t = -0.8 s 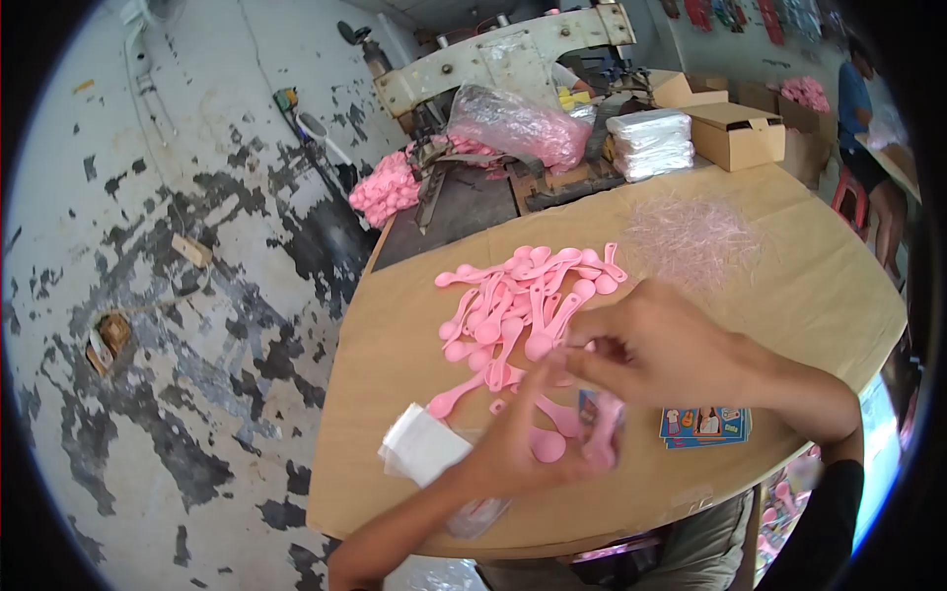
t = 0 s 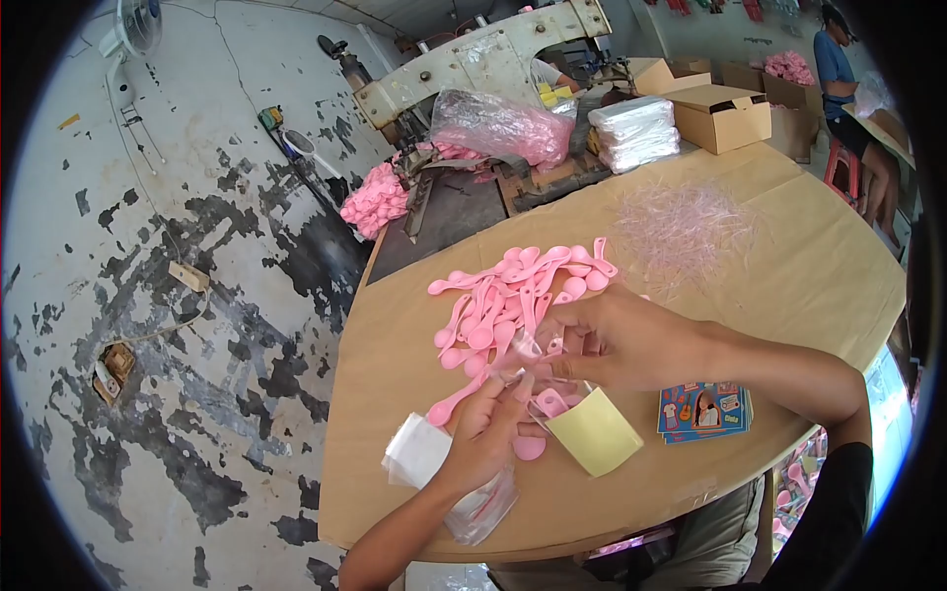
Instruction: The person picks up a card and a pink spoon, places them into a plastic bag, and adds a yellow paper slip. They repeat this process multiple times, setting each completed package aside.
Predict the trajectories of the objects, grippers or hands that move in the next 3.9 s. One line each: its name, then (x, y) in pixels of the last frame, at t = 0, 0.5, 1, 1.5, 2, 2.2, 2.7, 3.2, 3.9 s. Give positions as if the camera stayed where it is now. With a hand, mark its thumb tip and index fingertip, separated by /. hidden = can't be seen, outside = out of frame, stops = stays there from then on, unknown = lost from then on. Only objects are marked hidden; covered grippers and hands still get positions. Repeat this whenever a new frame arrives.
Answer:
clear plastic bag with yellow-backed card and pink spoon: (586, 423) (589, 452) (566, 460) (584, 419) (567, 408) (555, 410) (552, 406) (557, 420) (613, 355)
left hand: (519, 387)/(535, 359) (540, 404)/(546, 377) (535, 404)/(553, 379) (540, 385)/(541, 353) (504, 365)/(523, 341) (501, 370)/(519, 347) (512, 374)/(526, 357) (509, 393)/(525, 389) (492, 391)/(481, 351)
right hand: (556, 371)/(555, 355) (554, 379)/(548, 360) (571, 346)/(576, 337) (678, 195)/(673, 180) (548, 376)/(544, 367) (544, 369)/(529, 359) (564, 357)/(536, 351) (592, 371)/(572, 382) (613, 312)/(582, 305)

